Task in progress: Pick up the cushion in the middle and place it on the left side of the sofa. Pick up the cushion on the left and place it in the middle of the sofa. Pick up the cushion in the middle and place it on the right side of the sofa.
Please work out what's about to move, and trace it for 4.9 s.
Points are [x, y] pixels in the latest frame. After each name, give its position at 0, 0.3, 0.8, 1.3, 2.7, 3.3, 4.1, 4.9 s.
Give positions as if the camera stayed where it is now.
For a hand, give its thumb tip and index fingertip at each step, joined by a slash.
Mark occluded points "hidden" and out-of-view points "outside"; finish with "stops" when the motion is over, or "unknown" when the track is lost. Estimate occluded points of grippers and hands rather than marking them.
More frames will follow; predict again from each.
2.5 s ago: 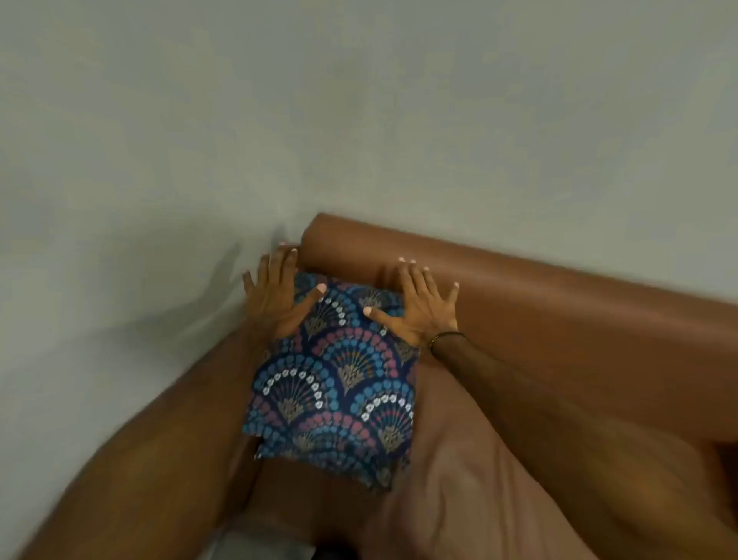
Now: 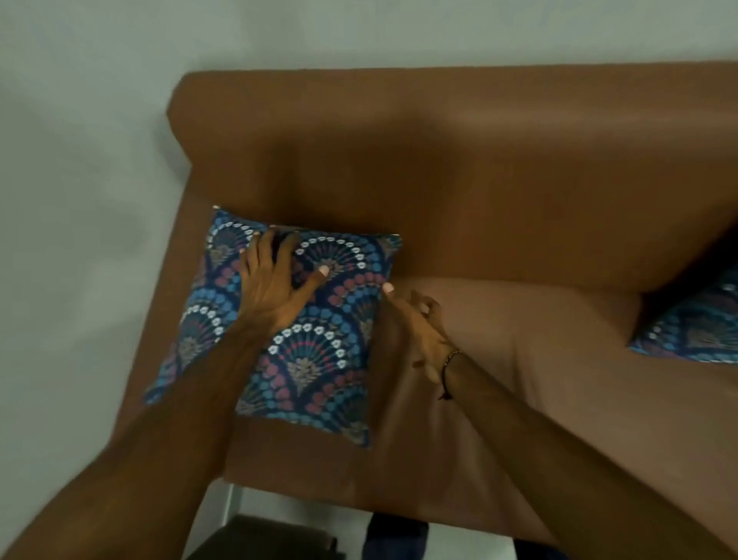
blue fan-patterned cushion: [288, 323] [291, 326] [467, 289] [541, 273] [591, 279] [591, 279] [527, 268] [591, 272]
blue fan-patterned cushion: hidden hidden [288, 337] [288, 337] [308, 247] [279, 251] stops
blue fan-patterned cushion: [701, 318] [701, 318] [701, 318] [701, 318] [701, 318] [701, 318] [701, 318] outside
left hand: [321, 268]/[289, 240] [244, 265]/[216, 260] [432, 292]/[397, 248] [453, 319]/[437, 291] [251, 280]/[226, 248] [375, 322]/[356, 292] [510, 302]/[489, 262] outside/[730, 275]

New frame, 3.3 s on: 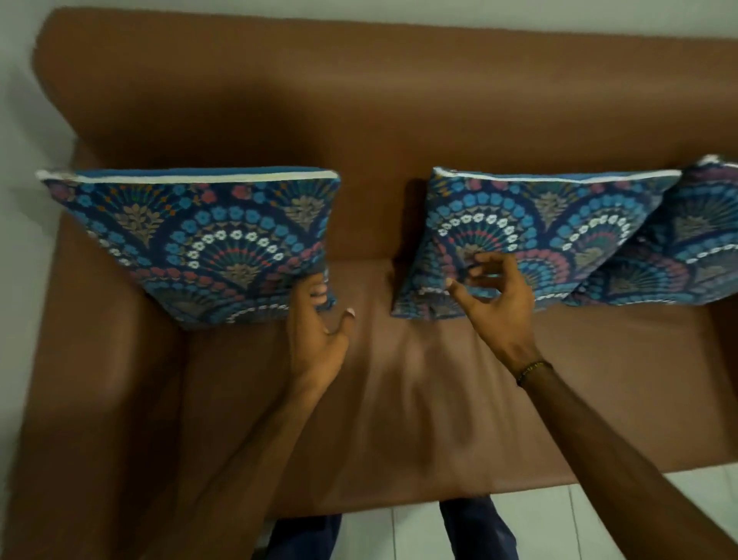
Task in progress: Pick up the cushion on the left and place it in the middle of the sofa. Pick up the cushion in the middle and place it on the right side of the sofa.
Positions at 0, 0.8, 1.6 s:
blue fan-patterned cushion: [530, 240] [483, 239] [551, 234]
blue fan-patterned cushion: [680, 242] [680, 242] [655, 234]
left hand: [350, 312]/[323, 282] [479, 273]/[458, 234] [718, 269]/[645, 227]
right hand: [446, 283]/[476, 264] [555, 269]/[583, 231] outside

